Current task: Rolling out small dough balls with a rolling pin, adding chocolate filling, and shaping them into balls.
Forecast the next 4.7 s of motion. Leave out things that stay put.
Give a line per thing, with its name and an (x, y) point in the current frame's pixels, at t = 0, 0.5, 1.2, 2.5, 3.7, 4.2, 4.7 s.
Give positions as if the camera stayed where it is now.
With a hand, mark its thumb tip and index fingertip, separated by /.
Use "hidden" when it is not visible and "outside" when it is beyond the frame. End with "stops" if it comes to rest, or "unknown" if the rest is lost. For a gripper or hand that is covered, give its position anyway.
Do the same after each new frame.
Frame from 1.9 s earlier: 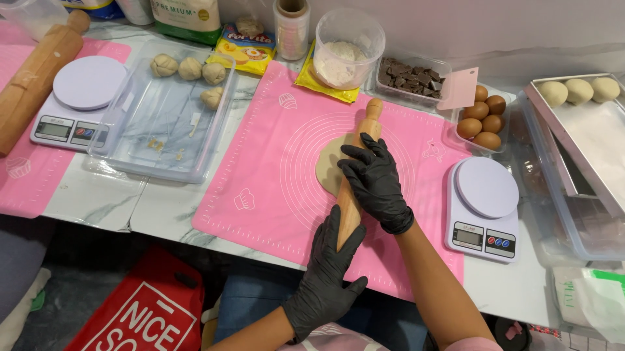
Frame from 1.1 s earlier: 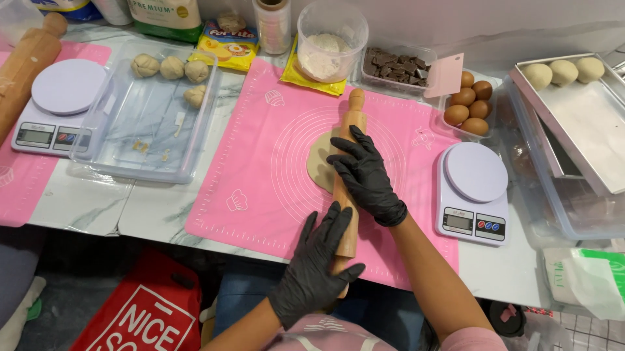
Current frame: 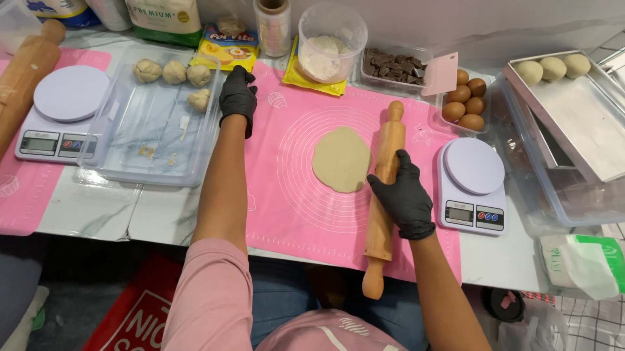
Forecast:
wooden rolling pin: (385, 190) (389, 179) (356, 172) (396, 167) (347, 142) (353, 123) (340, 144)
left hand: (246, 72)/(252, 77) (242, 82)/(248, 75) (341, 147)/(341, 124) (356, 172)/(356, 134) (331, 127)/(330, 103) (330, 131)/(329, 99) (322, 112)/(322, 83)
right hand: (369, 179)/(398, 154) (380, 160)/(406, 127) (336, 164)/(353, 122) (377, 170)/(402, 131) (347, 157)/(345, 122) (358, 117)/(363, 103) (321, 167)/(334, 125)

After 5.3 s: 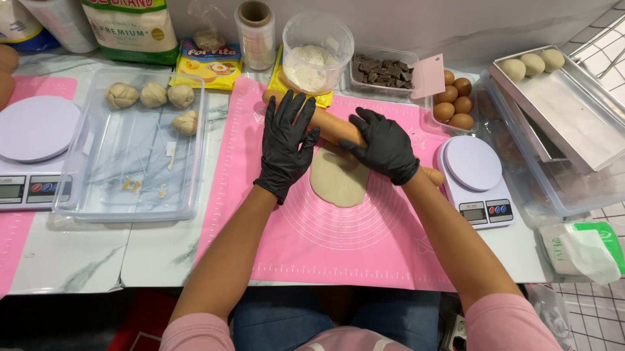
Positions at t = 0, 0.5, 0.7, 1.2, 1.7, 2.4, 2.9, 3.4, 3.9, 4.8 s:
wooden rolling pin: (352, 137) (342, 144) (327, 153) (320, 136) (340, 170) (332, 158) (331, 155) (319, 131) (331, 127) (332, 184)
left hand: (317, 125)/(315, 99) (321, 126)/(318, 99) (314, 116)/(304, 98) (286, 122)/(272, 109) (295, 131)/(282, 116) (280, 119)/(267, 108) (269, 118)/(255, 107) (269, 107)/(260, 104) (260, 94)/(247, 95) (270, 99)/(253, 89)
right hand: (344, 144)/(352, 119) (342, 160)/(340, 125) (333, 166)/(325, 136) (310, 114)/(314, 114) (351, 189)/(336, 161) (329, 170)/(318, 143) (323, 167)/(314, 136) (300, 122)/(296, 106) (323, 148)/(322, 110) (304, 178)/(302, 141)

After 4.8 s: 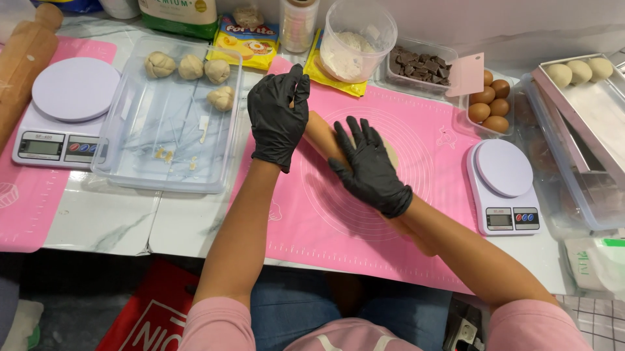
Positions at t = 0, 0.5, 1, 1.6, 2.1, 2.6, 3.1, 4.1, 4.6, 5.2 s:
wooden rolling pin: (359, 173) (362, 164) (353, 180) (352, 182) (345, 187) (377, 174) (374, 191) (376, 176) (422, 183) (372, 175)
left hand: (305, 81)/(289, 69) (308, 87)/(292, 79) (304, 91)/(291, 83) (307, 89)/(294, 86) (302, 86)/(299, 86) (308, 87)/(301, 65) (307, 89)/(308, 75) (310, 93)/(297, 88) (310, 95)/(309, 81) (332, 114)/(333, 94)
right hand: (332, 163)/(335, 125) (340, 160)/(346, 117) (321, 182)/(325, 132) (324, 178)/(328, 134) (323, 198)/(327, 149) (363, 186)/(364, 144) (330, 224)/(356, 168) (350, 192)/(357, 144) (396, 180)/(415, 141) (361, 146)/(378, 115)

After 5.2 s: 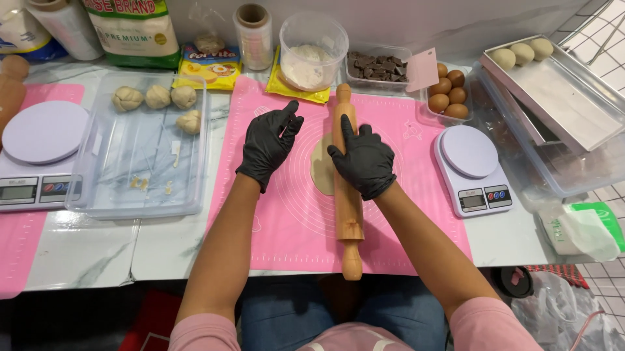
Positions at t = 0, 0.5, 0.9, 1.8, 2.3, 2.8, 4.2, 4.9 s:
wooden rolling pin: (347, 175) (343, 176) (357, 176) (388, 179) (402, 177) (401, 178) (232, 150) (231, 146)
left hand: (299, 122)/(297, 104) (297, 126)/(302, 111) (315, 133)/(315, 116) (331, 158)/(322, 121) (365, 191)/(369, 152) (367, 197)/(373, 158) (248, 165)/(234, 125) (352, 111)/(345, 114)
right hand: (332, 149)/(344, 118) (299, 155)/(308, 126) (331, 154)/(336, 113) (346, 149)/(350, 120) (382, 162)/(408, 128) (385, 176)/(411, 152) (360, 130)/(355, 125) (371, 125)/(366, 120)

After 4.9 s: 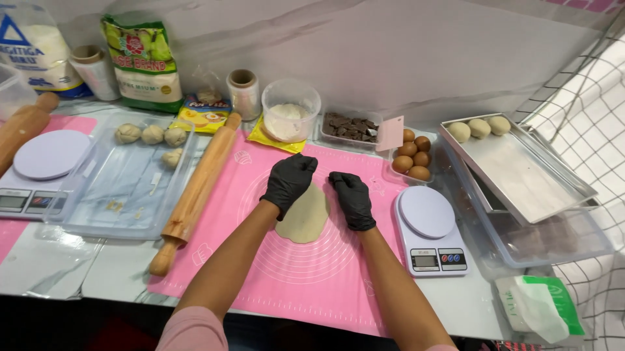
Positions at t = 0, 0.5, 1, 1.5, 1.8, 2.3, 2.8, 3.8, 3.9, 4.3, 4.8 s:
dark chocolate piece: hidden hidden hidden (366, 114) (331, 155) (299, 204) (302, 205) stops
left hand: (317, 164)/(312, 166) (291, 153)/(291, 164) (292, 151)/(295, 163) (290, 149)/(294, 162) (289, 149)/(293, 162) (291, 151)/(295, 163) (292, 151)/(295, 163) (311, 181)/(306, 177) (311, 182)/(306, 178) (311, 182)/(311, 174) (316, 188)/(313, 181)
right hand: (334, 179)/(332, 173) (382, 142)/(377, 139) (365, 120)/(374, 116) (364, 110)/(368, 108) (326, 152)/(332, 145) (301, 206)/(302, 203) (313, 203)/(303, 198) (333, 190)/(320, 182) (332, 191)/(321, 181) (324, 191)/(323, 177) (310, 191)/(310, 185)

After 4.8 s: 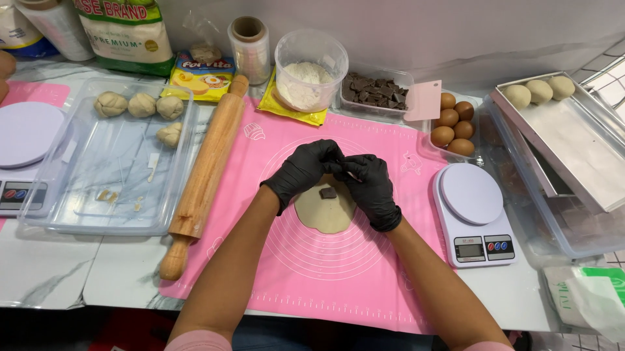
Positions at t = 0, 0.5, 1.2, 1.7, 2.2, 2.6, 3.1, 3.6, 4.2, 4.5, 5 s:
left hand: (345, 173)/(341, 165) (345, 195)/(344, 181) (320, 184)/(313, 177) (314, 185)/(308, 179) (310, 190)/(297, 183) (311, 185)/(302, 180) (338, 203)/(328, 193) (336, 211)/(332, 193) (337, 212)/(334, 171) (336, 215)/(337, 163) (334, 213)/(335, 156)
right hand: (334, 173)/(334, 166) (333, 190)/(332, 187) (332, 212)/(336, 212) (331, 215)/(337, 208) (323, 213)/(341, 199) (324, 213)/(341, 202) (331, 209)/(340, 202) (336, 207)/(338, 200) (356, 182)/(356, 176) (349, 193)/(352, 185) (352, 192)/(354, 187)

